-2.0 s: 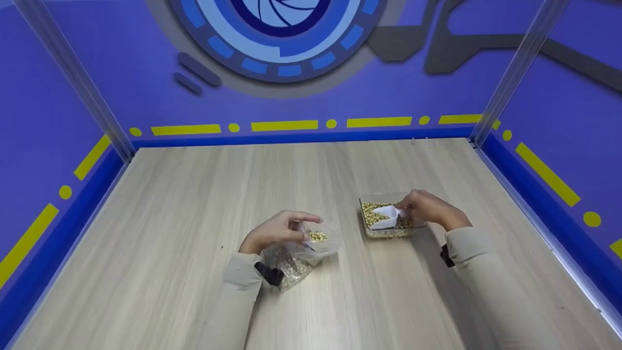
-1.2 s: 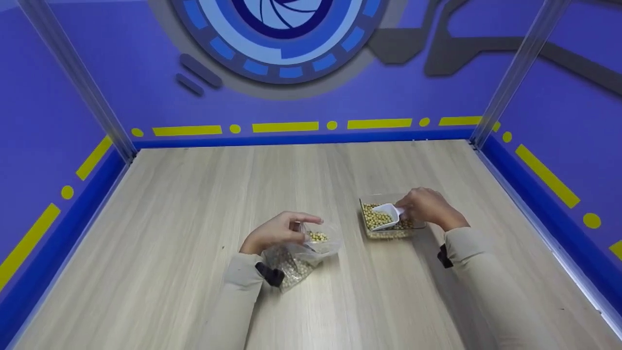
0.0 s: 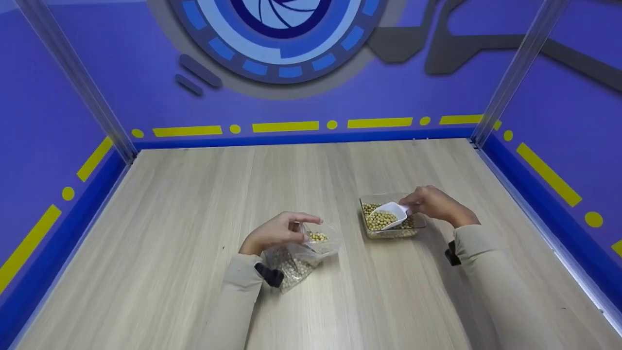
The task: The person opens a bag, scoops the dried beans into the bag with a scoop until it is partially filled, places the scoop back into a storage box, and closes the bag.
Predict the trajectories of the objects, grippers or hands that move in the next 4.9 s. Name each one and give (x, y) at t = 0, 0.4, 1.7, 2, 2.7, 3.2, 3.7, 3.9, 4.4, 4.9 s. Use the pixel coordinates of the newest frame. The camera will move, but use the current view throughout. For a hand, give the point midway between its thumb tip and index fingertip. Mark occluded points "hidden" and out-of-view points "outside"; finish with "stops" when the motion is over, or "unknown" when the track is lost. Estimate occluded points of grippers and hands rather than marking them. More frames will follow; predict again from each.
white plastic scoop: (391, 215) (391, 215) (394, 203) (394, 203) (387, 202) (372, 203) (357, 209) (352, 212) (344, 217) (340, 216)
right hand: (405, 212) (406, 211) (410, 205) (409, 206) (404, 202) (389, 203) (374, 209) (369, 210) (362, 214) (359, 213)

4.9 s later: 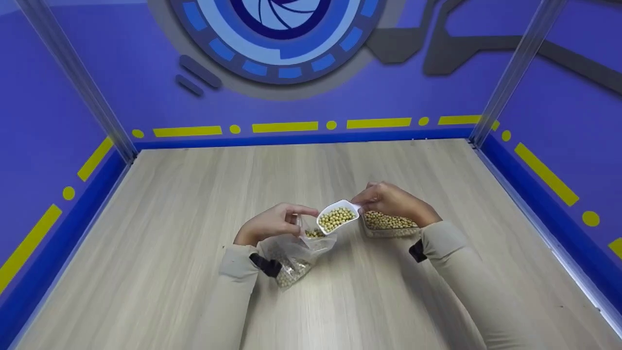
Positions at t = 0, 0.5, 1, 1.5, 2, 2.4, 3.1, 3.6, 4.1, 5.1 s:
white plastic scoop: (339, 215) (339, 216) (339, 215) (338, 217) (338, 217) (337, 217) (337, 216) (338, 217) (342, 216) (376, 206)
right hand: (358, 212) (357, 212) (357, 212) (357, 213) (357, 212) (357, 212) (356, 210) (357, 210) (361, 210) (395, 205)

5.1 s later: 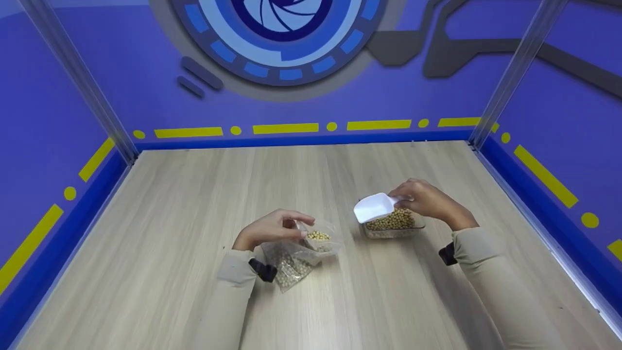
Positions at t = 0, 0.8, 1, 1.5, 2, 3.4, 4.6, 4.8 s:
right hand: (395, 206) (405, 209) (405, 210) (404, 211) (402, 214) (384, 206) (344, 247) (344, 249)

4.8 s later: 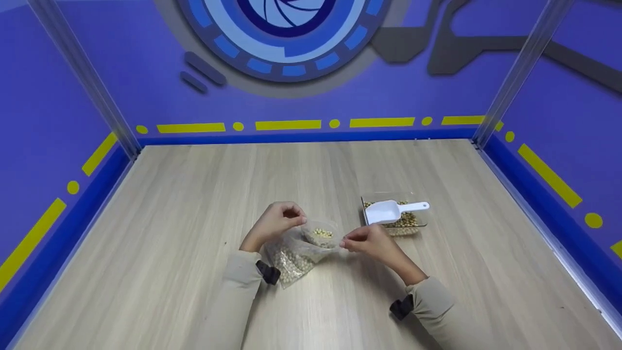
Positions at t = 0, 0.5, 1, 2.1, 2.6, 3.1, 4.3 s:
clear zip bag of beans: (302, 253) (303, 251) (306, 247) (324, 231) stops
left hand: (310, 223) (309, 221) (307, 215) (310, 208) stops
right hand: (345, 246) (346, 244) (348, 232) (360, 207) stops

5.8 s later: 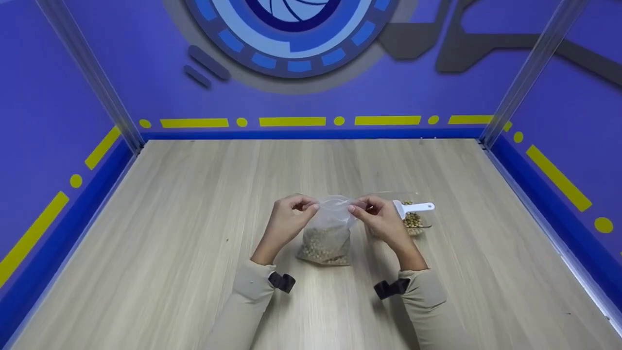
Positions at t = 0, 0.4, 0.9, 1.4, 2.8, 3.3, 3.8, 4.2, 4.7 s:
right hand: (355, 212) (355, 213) (351, 212) (351, 213) (349, 214) (346, 214) (338, 213) stops

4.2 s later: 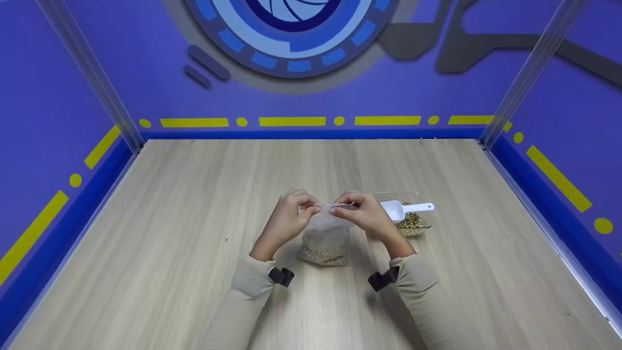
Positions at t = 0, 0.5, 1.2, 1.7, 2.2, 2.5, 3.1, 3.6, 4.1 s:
clear zip bag of beans: (326, 235) (326, 235) (326, 234) (327, 233) (327, 232) (327, 232) (326, 228) (324, 220) (323, 218)
left hand: (323, 212) (323, 213) (322, 211) (320, 209) (318, 208) (316, 207) (313, 199) (308, 188) (303, 187)
right hand: (335, 214) (336, 214) (343, 212) (351, 211) (360, 210) (362, 210) (364, 204) (359, 193) (355, 190)

